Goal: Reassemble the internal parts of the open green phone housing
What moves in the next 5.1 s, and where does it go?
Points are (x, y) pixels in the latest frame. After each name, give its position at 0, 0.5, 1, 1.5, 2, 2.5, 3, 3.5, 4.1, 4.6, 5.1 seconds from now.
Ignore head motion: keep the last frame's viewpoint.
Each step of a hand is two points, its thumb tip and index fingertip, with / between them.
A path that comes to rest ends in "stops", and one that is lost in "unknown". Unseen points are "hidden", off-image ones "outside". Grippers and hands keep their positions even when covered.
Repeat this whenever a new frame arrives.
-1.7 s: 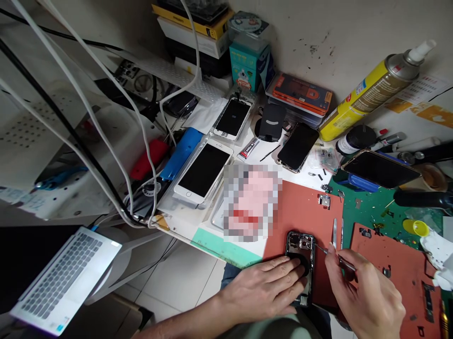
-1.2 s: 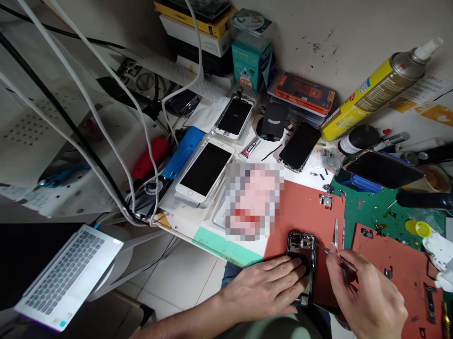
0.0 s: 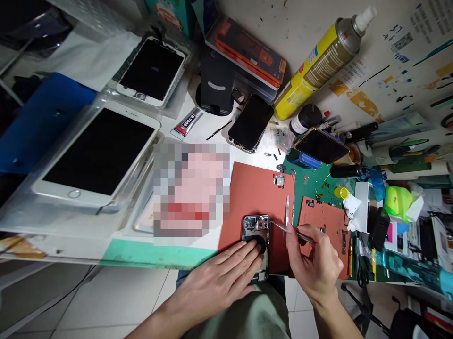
right hand: (292, 227)/(298, 231) (289, 235)/(289, 230) (286, 228)/(289, 234) (286, 226)/(289, 233) (285, 225)/(289, 231) (287, 224)/(290, 233) (286, 225)/(291, 233) (293, 229)/(296, 234) (289, 236)/(288, 237) (289, 231)/(291, 237) (286, 228)/(288, 238)

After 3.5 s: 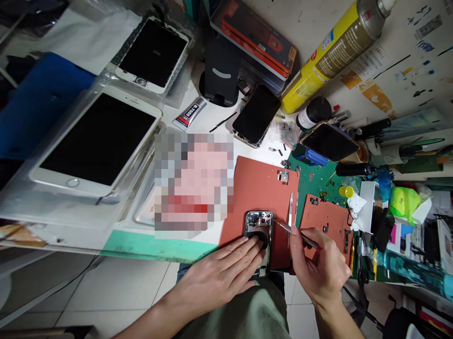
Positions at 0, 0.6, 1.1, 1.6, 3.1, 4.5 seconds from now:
silver screwdriver with red cap: (299, 235) (296, 235) (297, 234) (296, 235) (308, 211) (304, 213)
left hand: (257, 281)/(263, 253) (257, 280)/(262, 255) (257, 280)/(263, 253) (258, 280)/(263, 254) (244, 296)/(261, 283) (151, 256)/(154, 238)
right hand: (297, 227)/(300, 233) (293, 234)/(292, 235) (292, 229)/(295, 235) (289, 226)/(291, 236) (310, 222)/(305, 213) (253, 265)/(247, 256)

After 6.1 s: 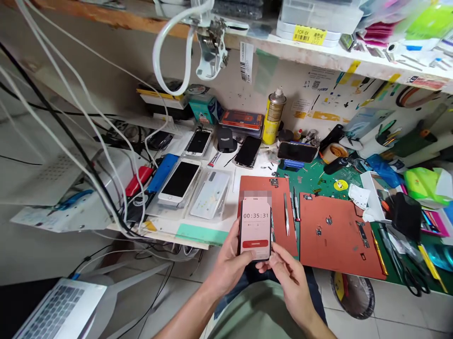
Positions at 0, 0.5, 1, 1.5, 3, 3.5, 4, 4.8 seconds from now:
smartphone with pink timer screen: (256, 227) (256, 230) (252, 228) (209, 208) (213, 202) stops
left hand: (258, 248)/(254, 215) (255, 236)/(253, 219) (240, 221)/(253, 216) (191, 197)/(197, 194) unknown
right hand: (272, 256)/(263, 245) (268, 258)/(263, 250) (274, 258)/(268, 250) (241, 236)/(234, 237) (269, 242)/(271, 238) (351, 223)/(358, 220) (349, 215)/(351, 220) (273, 210)/(270, 215)

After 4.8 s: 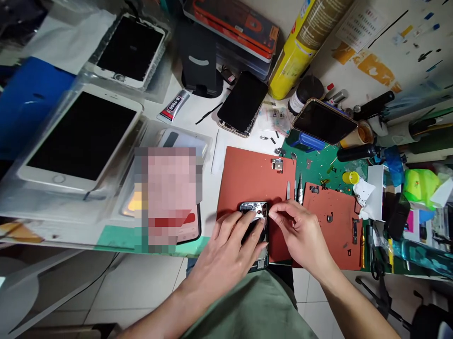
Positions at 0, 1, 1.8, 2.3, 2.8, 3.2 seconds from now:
right hand: (274, 212)/(269, 219) (273, 212)/(263, 216) (276, 213)/(263, 215) stops

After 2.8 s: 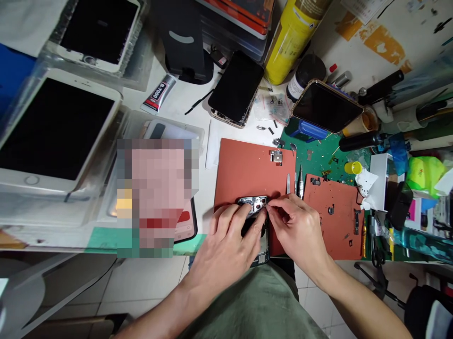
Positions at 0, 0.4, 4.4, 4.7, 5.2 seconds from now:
silver screwdriver with red cap: (300, 184) (300, 184) (386, 237) (394, 229) (386, 223)
right hand: (274, 205)/(265, 208) (273, 204)/(265, 208) (375, 233)/(383, 231) (380, 226)/(402, 228) (374, 219)/(393, 219)

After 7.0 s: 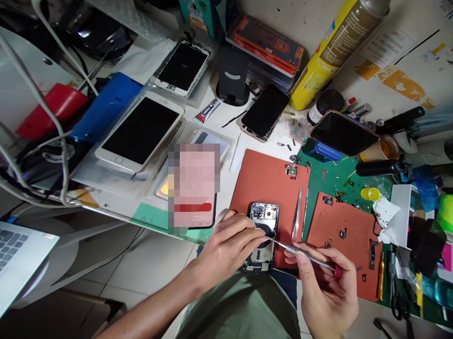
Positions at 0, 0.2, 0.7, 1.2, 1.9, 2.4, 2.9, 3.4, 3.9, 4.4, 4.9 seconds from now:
silver screwdriver with red cap: (306, 255) (305, 254) (306, 257) (304, 258) (304, 260) (318, 257) (314, 239) (306, 235) (305, 234) (305, 234) (301, 232)
left hand: (262, 238)/(267, 238) (260, 237)/(266, 238) (259, 236)/(266, 237) (259, 236)/(266, 237) (259, 237)/(265, 238) (271, 251)/(268, 233) (278, 251)/(277, 225) (278, 252)/(274, 231) (278, 253)/(275, 231) (277, 252)/(275, 231) (276, 251)/(271, 233)
right hand: (299, 258)/(318, 253) (298, 257)/(318, 254) (297, 257)/(317, 253) (293, 259)/(313, 254) (294, 261)/(311, 255) (307, 254)/(335, 252) (302, 238)/(324, 231) (295, 234)/(310, 225) (295, 233)/(312, 221) (293, 233)/(306, 225) (291, 227)/(294, 224)

